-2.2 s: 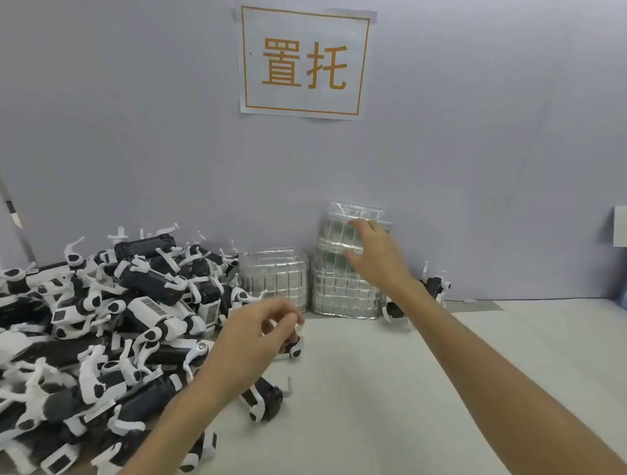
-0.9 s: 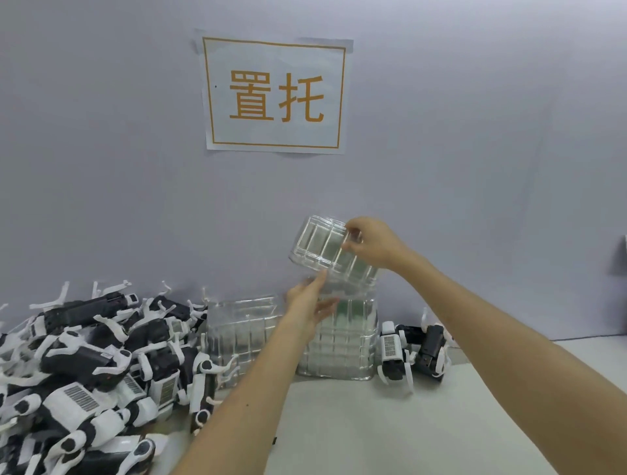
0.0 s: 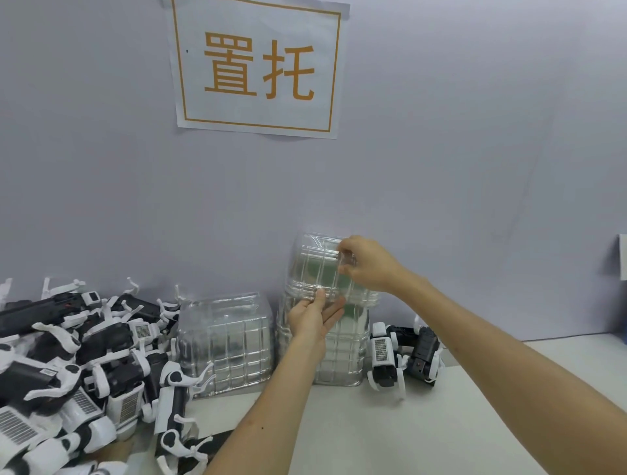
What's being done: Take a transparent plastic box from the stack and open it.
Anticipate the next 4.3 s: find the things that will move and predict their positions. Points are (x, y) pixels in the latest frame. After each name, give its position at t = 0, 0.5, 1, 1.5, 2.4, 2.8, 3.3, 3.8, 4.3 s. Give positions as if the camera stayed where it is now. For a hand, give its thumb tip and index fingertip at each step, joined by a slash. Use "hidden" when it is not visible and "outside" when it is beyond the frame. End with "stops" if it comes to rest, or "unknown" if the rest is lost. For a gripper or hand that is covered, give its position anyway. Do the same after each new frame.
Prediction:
stack of clear plastic boxes: (331, 269) (330, 272) (331, 272) (332, 271) (339, 281) stops
clear plastic box: hidden hidden hidden hidden (348, 236) outside outside outside outside
left hand: (323, 291)/(327, 296) (324, 296)/(328, 300) (323, 294)/(328, 299) (323, 294)/(328, 300) (311, 310)/(332, 314) outside outside outside outside
right hand: (342, 264)/(337, 253) (340, 265)/(335, 256) (339, 257)/(336, 254) (339, 250)/(336, 249) (377, 258)/(374, 251) outside/(320, 474) outside outside outside

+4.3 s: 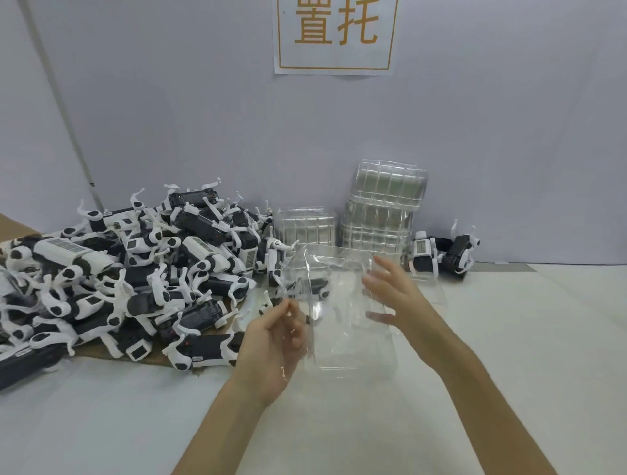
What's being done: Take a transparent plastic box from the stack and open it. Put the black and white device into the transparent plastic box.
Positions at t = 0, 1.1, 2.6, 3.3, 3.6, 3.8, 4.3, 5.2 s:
clear plastic box: (343, 309) (387, 380) (382, 384) (376, 379) (384, 379) (406, 386) (453, 341) (429, 291)
clear plastic box: (411, 289) (411, 289) (411, 289) (411, 289) (411, 289) (411, 289) (391, 303) (344, 355)
black and white robot dog device: hidden (320, 293) (379, 361) (373, 359) (376, 357) (403, 365) (453, 337) (433, 282)
left hand: (296, 300)/(300, 306) (321, 299)/(324, 301) (354, 414)/(357, 343) (350, 399)/(351, 377) (347, 379)/(352, 354) (324, 341)/(337, 328) (369, 311)/(373, 290) (319, 355)/(323, 345)
right hand: (362, 277)/(366, 255) (364, 258)/(355, 266) (383, 357)/(368, 339) (374, 346)/(359, 325) (350, 391)/(341, 357) (381, 407)/(367, 375) (477, 385)/(459, 339) (371, 268)/(368, 242)

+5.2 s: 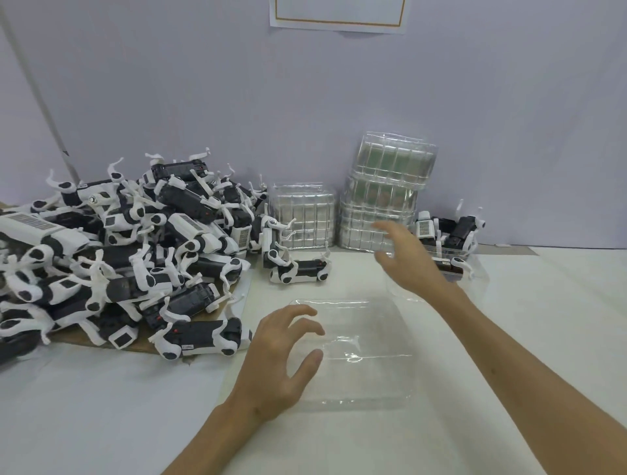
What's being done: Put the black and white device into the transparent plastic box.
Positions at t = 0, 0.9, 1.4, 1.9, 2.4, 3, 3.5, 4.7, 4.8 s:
clear plastic box: (351, 353) (348, 348) (347, 351) (345, 349) (344, 350) (343, 348) (343, 347) (348, 277) (352, 275)
black and white robot dog device: (300, 269) (311, 266) (358, 239) (343, 274) (347, 303) (343, 322) (344, 328) (349, 262) (353, 261)
left hand: (321, 346)/(324, 335) (322, 346)/(322, 328) (321, 347)/(317, 312) (311, 340)/(293, 286) (310, 340)/(296, 290) (312, 339)/(312, 310) (313, 338)/(319, 317) (299, 331)/(304, 305) (301, 332)/(304, 305)
right hand: (375, 251)/(371, 223) (306, 276)/(309, 245) (341, 230)/(340, 227) (335, 293)/(315, 236) (346, 293)/(334, 287) (339, 316)/(325, 300) (381, 287)/(376, 275) (351, 276)/(330, 268) (354, 273)/(334, 265)

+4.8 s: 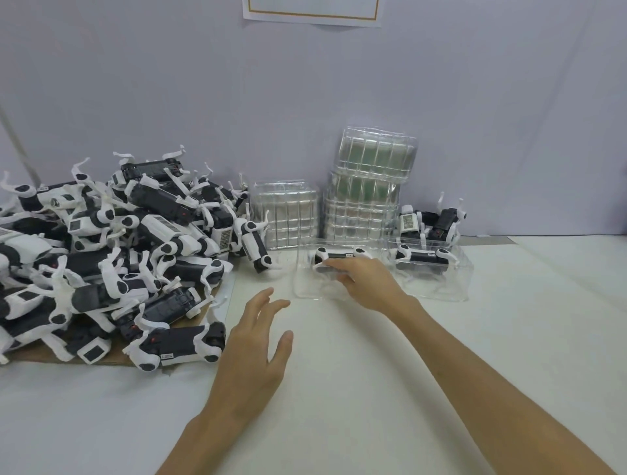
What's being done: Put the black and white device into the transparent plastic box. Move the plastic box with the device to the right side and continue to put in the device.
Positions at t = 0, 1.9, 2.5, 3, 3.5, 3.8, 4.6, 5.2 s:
clear plastic box: (339, 271) (380, 279) stops
clear plastic box: hidden hidden hidden (277, 174) (270, 277) (266, 286) (265, 294) (306, 322)
bunch of nested clear plastic boxes: hidden hidden hidden (280, 176) (270, 272) (266, 281) (354, 240) (376, 235)
black and white robot dog device: (340, 258) (375, 265) stops

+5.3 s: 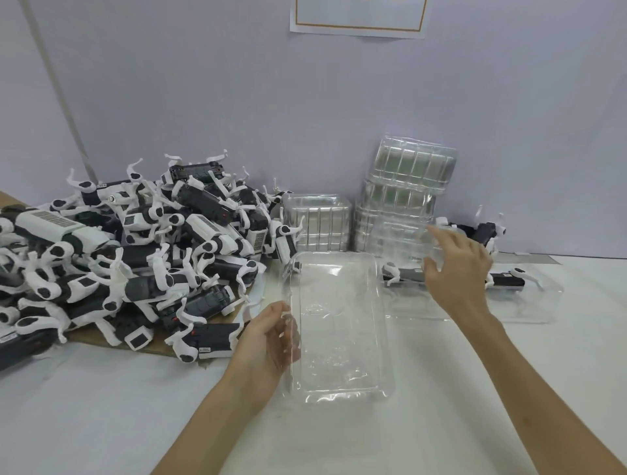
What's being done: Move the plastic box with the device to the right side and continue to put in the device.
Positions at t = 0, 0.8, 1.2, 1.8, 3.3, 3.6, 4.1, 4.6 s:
clear plastic box: (340, 328) (383, 347) (374, 368) (374, 368) (378, 365) (378, 364) (374, 358) (349, 330)
black and white robot dog device: (206, 340) (206, 340) (241, 335) (333, 301) (383, 325) (384, 334) (373, 331) (352, 314)
left hand: (286, 302)/(288, 309) (281, 307)/(282, 289) (258, 302)/(270, 306) (282, 279)/(305, 274) (343, 350)/(340, 332) (339, 349)/(339, 321) (341, 329)/(339, 302) (323, 314)/(303, 285)
right hand: (428, 259)/(425, 231) (405, 326)/(392, 305) (416, 299)/(406, 289) (339, 340)/(354, 282) (395, 320)/(387, 306) (393, 326)/(386, 316) (423, 293)/(413, 297) (385, 311)/(393, 268)

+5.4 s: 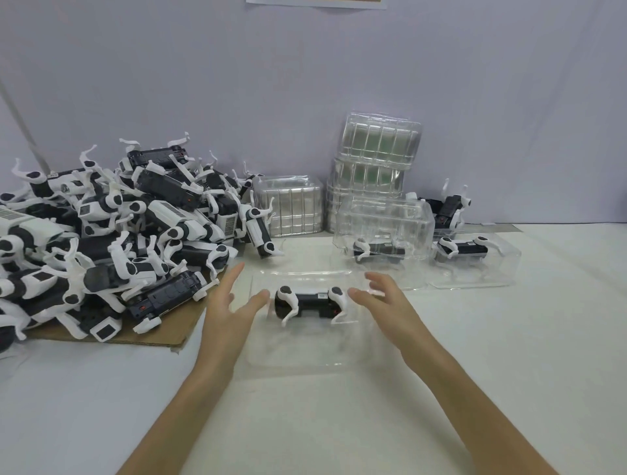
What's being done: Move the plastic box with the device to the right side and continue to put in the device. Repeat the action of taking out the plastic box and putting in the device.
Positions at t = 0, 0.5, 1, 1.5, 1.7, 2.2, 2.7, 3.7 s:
clear plastic box: (308, 321) (308, 321) (308, 321) (308, 321) (298, 315) (294, 270) (343, 273) (403, 272)
bunch of nested clear plastic boxes: (384, 227) (381, 224) (316, 203) (232, 238) (160, 242) (158, 246) (168, 247) (173, 244)
black and white robot dog device: (310, 304) (310, 304) (310, 304) (310, 304) (301, 300) (292, 256) (341, 260) (401, 258)
left hand: (265, 285)/(243, 256) (255, 293)/(249, 265) (283, 285)/(281, 268) (262, 275)/(265, 262) (228, 263)/(229, 262) (228, 266)/(224, 263) (235, 268)/(227, 265) (242, 273)/(233, 268)
right hand: (348, 287)/(359, 272) (385, 228)/(389, 218) (328, 247)/(337, 232) (298, 290)/(307, 229) (301, 333)/(282, 290) (307, 267)/(292, 261) (357, 275)/(344, 261) (381, 277)/(378, 266)

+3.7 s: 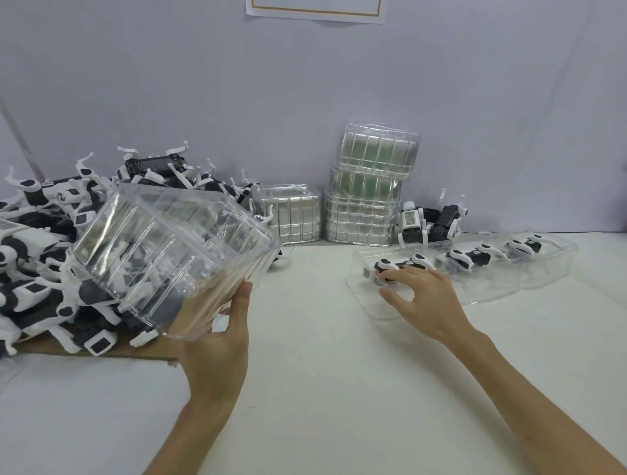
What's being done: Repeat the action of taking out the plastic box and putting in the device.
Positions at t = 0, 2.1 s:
clear plastic box: (404, 282) (496, 236)
black and white robot dog device: (402, 268) (493, 228)
right hand: (382, 287)/(379, 276) (469, 264)/(481, 251)

